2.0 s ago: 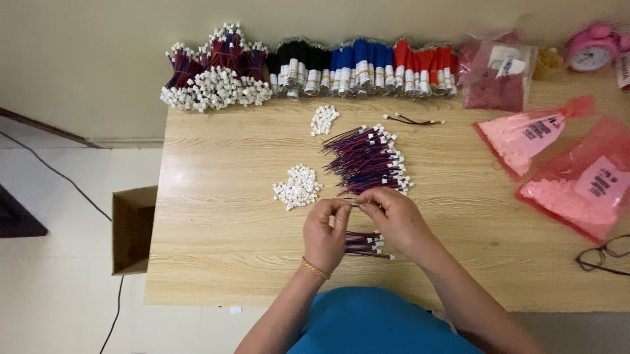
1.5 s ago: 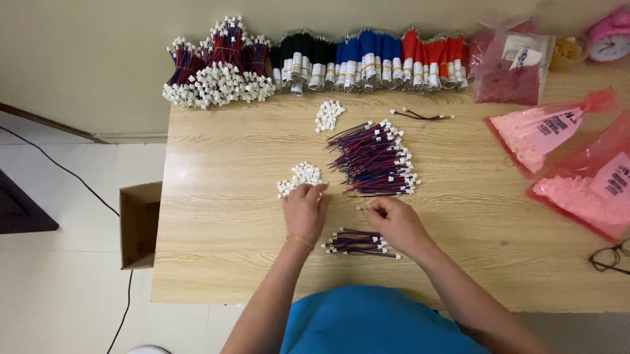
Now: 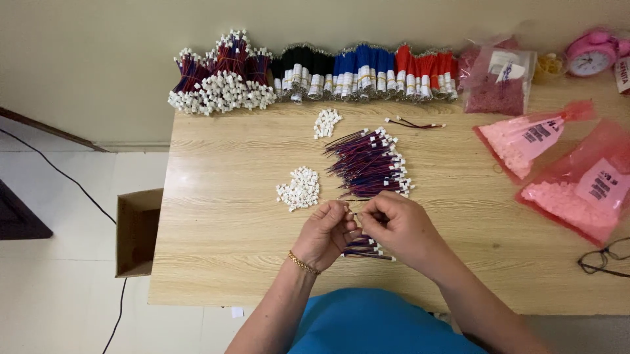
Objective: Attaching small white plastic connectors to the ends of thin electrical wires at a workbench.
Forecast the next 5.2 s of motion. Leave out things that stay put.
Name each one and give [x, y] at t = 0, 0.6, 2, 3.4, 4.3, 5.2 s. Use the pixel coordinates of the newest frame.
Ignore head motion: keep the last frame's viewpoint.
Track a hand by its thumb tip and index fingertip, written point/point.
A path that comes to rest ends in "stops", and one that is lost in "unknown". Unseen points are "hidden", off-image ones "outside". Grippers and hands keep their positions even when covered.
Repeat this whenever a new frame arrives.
red and blue wire pair: [363, 215] [364, 214] [365, 211] [358, 219] [356, 231] hidden
left hand: [341, 205]/[347, 208] [345, 207]/[352, 210] [347, 201]/[348, 199] [351, 212]/[349, 209] [330, 229]/[332, 224] [371, 196]/[374, 192]
right hand: [361, 214]/[365, 219] [362, 213]/[367, 220] [362, 210]/[366, 214] [356, 221]/[360, 223] [384, 147]/[389, 147] [387, 190]/[388, 172]

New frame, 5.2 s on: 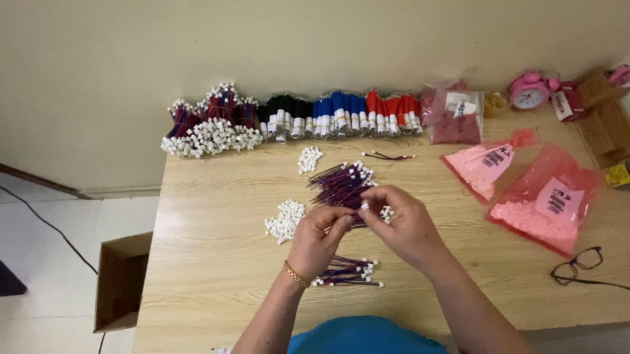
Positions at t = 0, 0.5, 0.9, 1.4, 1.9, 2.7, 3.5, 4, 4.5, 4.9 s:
red and blue wire pair: [358, 209] [348, 216] [337, 231] [332, 227] [329, 228] [330, 233] [354, 222] [359, 226] stops
left hand: [352, 218]/[354, 215] [324, 232]/[327, 235] [334, 235]/[334, 236] [328, 227]/[327, 223] [325, 232]/[322, 231] [272, 235]/[269, 231] [333, 224]/[335, 216] [340, 227]/[344, 220] stops
right hand: [365, 212]/[364, 196] [373, 208]/[370, 192] [337, 234]/[341, 237] [335, 231]/[334, 234] [333, 229]/[326, 228] [326, 243]/[327, 243] [354, 226]/[354, 229] [360, 225]/[365, 232] [359, 224]/[363, 231] [356, 226]/[360, 228]

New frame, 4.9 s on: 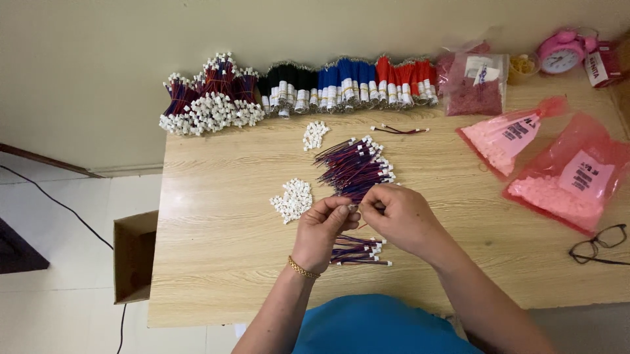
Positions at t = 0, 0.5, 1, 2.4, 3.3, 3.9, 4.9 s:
left hand: [345, 207]/[350, 202] [343, 207]/[348, 200] [345, 208]/[349, 202] [343, 208]/[347, 203] [346, 208]/[348, 202] [333, 202]/[335, 198] [342, 202]/[348, 209]

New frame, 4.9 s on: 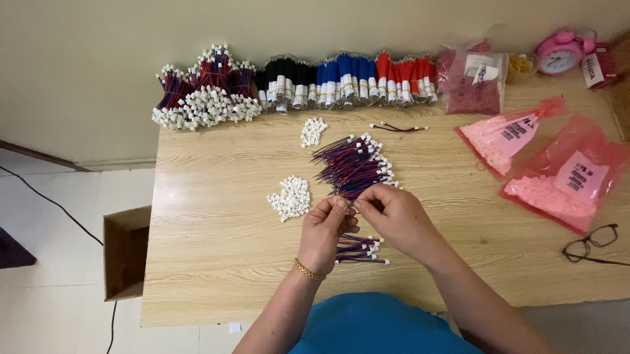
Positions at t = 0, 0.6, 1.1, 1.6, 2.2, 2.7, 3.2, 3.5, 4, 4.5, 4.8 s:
red and blue wire pair: [357, 208] [358, 209] [359, 208] [359, 210] [359, 210] [356, 213] [354, 208] [355, 208] [356, 209] [351, 234] hidden
left hand: [342, 200]/[348, 208] [343, 203]/[348, 207] [340, 207]/[345, 199] [341, 209]/[346, 201] [343, 210]/[348, 202] [347, 211]/[351, 206] [338, 204]/[343, 197] [339, 205]/[343, 198] [343, 207]/[347, 200] [330, 233]/[330, 229] [327, 231]/[327, 223]
right hand: [359, 204]/[359, 206] [360, 205]/[360, 208] [364, 207]/[363, 212] [361, 210]/[362, 214] [361, 209]/[362, 213] [355, 210]/[357, 214] [352, 205]/[351, 207] [353, 208]/[357, 213] [355, 206]/[358, 211] [378, 189]/[379, 186] [375, 149]/[379, 143]

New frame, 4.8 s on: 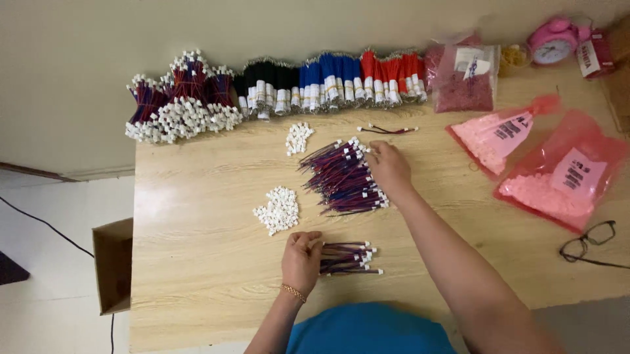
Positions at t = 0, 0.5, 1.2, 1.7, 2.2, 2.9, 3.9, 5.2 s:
red and blue wire pair: hidden [352, 163] [348, 213] [333, 220] [337, 218] [331, 230] [341, 233] [336, 237]
left hand: [319, 243]/[319, 234] [320, 206]/[317, 192] [330, 220]/[334, 220] [328, 221]/[332, 222] [332, 219]/[332, 216] [327, 233]/[327, 234] [300, 223]/[298, 224] [315, 228]/[326, 226]
right hand: [365, 155]/[369, 148] [370, 153]/[371, 149] [365, 216]/[366, 197] [334, 222]/[333, 221] [340, 219]/[339, 222] [335, 231]/[332, 227] [333, 240]/[338, 240] [335, 246]/[341, 247]

